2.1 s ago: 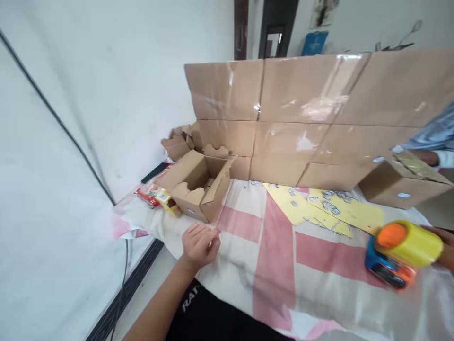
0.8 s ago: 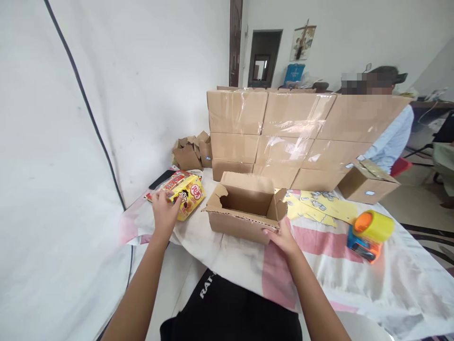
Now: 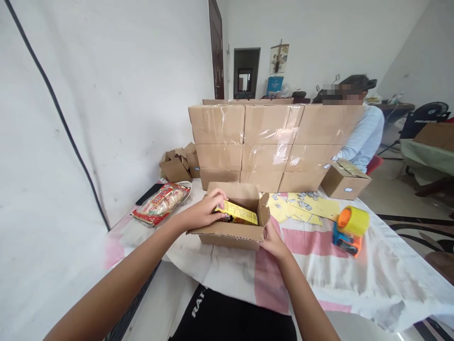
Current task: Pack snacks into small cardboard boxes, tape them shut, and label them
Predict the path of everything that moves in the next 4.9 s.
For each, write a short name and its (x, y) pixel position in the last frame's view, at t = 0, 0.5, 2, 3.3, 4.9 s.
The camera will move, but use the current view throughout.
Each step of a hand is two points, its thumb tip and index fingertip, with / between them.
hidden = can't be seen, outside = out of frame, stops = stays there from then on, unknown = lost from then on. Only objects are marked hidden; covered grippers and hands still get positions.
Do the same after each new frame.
orange and blue tape dispenser with yellow roll: (350, 229) (350, 229) (350, 229) (349, 229) (307, 267)
left hand: (226, 214)/(221, 211) (218, 202)/(219, 206) (200, 230)/(208, 210) (232, 233)/(234, 216) (284, 306)/(283, 315)
right hand: (249, 240)/(255, 207) (251, 236)/(257, 207) (259, 211)/(258, 204) (361, 221)/(377, 221) (342, 261)/(333, 280)

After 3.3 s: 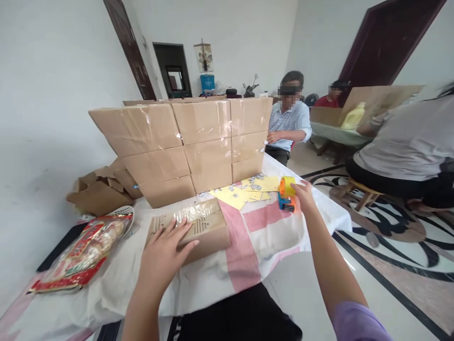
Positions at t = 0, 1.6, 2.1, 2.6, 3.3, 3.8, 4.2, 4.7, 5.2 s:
orange and blue tape dispenser with yellow roll: (287, 194) (264, 240) (267, 232) (269, 224) (266, 209) stops
strip of clear tape: hidden hidden hidden hidden (228, 244) (159, 318) (146, 231) (149, 231) (144, 234)
left hand: (195, 242)/(194, 223) (254, 284)/(256, 291) outside outside/(108, 333) (157, 292)/(135, 276) (156, 289)/(127, 283) (133, 271)/(117, 260) (145, 239)/(152, 238) (141, 240)/(149, 235)
right hand: (292, 185)/(300, 181) (283, 223)/(282, 240) unknown

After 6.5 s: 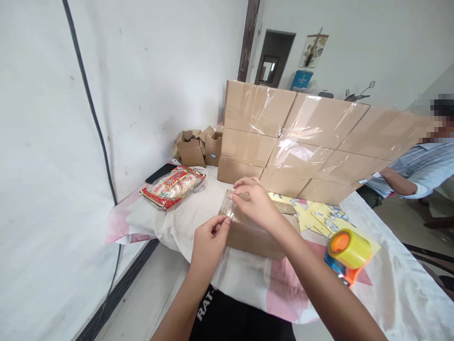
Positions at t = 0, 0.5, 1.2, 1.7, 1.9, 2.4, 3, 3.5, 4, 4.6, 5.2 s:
strip of clear tape: (229, 207) (240, 184) (240, 185) (241, 184) (241, 184) (245, 184) (246, 185) (247, 184) (246, 184) (247, 186) (237, 201)
left hand: (230, 217)/(232, 223) (236, 226)/(238, 228) (217, 221)/(216, 221) (214, 221)/(214, 220) (212, 219)/(211, 217) (190, 214)/(194, 217) (182, 212)/(182, 214) (197, 206)/(199, 205) (203, 203)/(203, 207) (202, 205)/(196, 198) (229, 201)/(231, 204)
right hand: (229, 195)/(230, 201) (243, 186)/(241, 187) (246, 189)/(241, 190) (248, 188)/(243, 188) (248, 188)/(243, 188) (252, 187)/(247, 186) (253, 188)/(248, 187) (254, 188)/(249, 187) (253, 190)/(248, 190) (253, 192)/(249, 192) (245, 198)/(243, 201)

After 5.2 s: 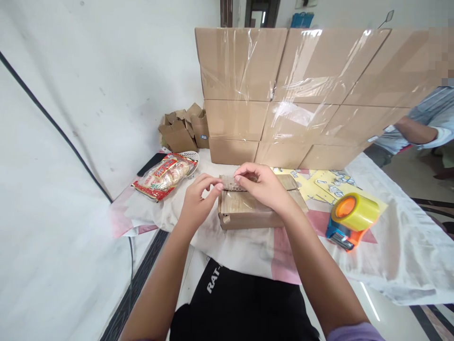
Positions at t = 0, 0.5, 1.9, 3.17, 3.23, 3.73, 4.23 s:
small blue and white label: hidden hidden hidden (353, 181) (353, 181) (346, 179) (339, 177)
left hand: (219, 184)/(223, 187) (208, 191)/(211, 207) (223, 202)/(229, 191) (221, 201)/(227, 194) stops
right hand: (236, 178)/(235, 182) (233, 185)/(235, 188) (249, 166)/(253, 164) (356, 177)/(354, 181) (359, 176)/(356, 181) (353, 187)/(354, 182) (340, 179)/(341, 179)

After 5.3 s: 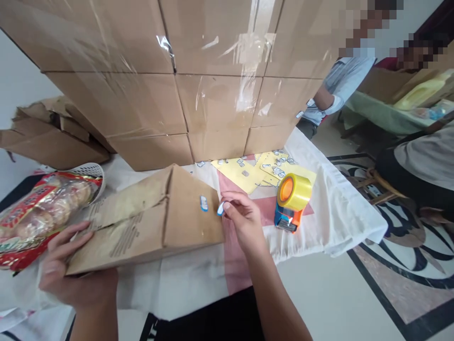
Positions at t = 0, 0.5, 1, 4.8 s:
small cardboard box with printed flaps: hidden (148, 215) (150, 213) (345, 156)
small blue and white label: (221, 208) (202, 200) (194, 201) hidden
right hand: (224, 202)/(223, 196) (208, 194)/(206, 192) (199, 195)/(196, 193) (322, 180)/(368, 177)

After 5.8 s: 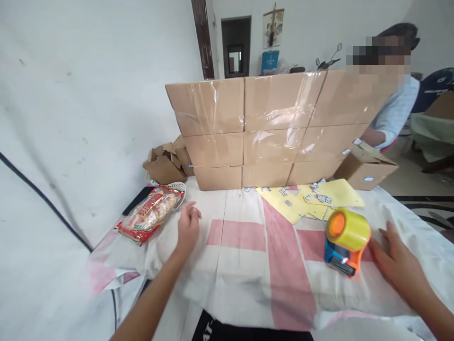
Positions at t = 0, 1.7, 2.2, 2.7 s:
worn open cardboard box: (165, 165) (241, 293) (238, 283) (234, 273)
crumpled clear yellowish plastic: hidden (243, 219) (260, 199) (283, 172)
left hand: (196, 207)/(196, 202) (189, 333)/(189, 309) unknown
right hand: (367, 236)/(385, 221) (303, 226)/(280, 216) unknown

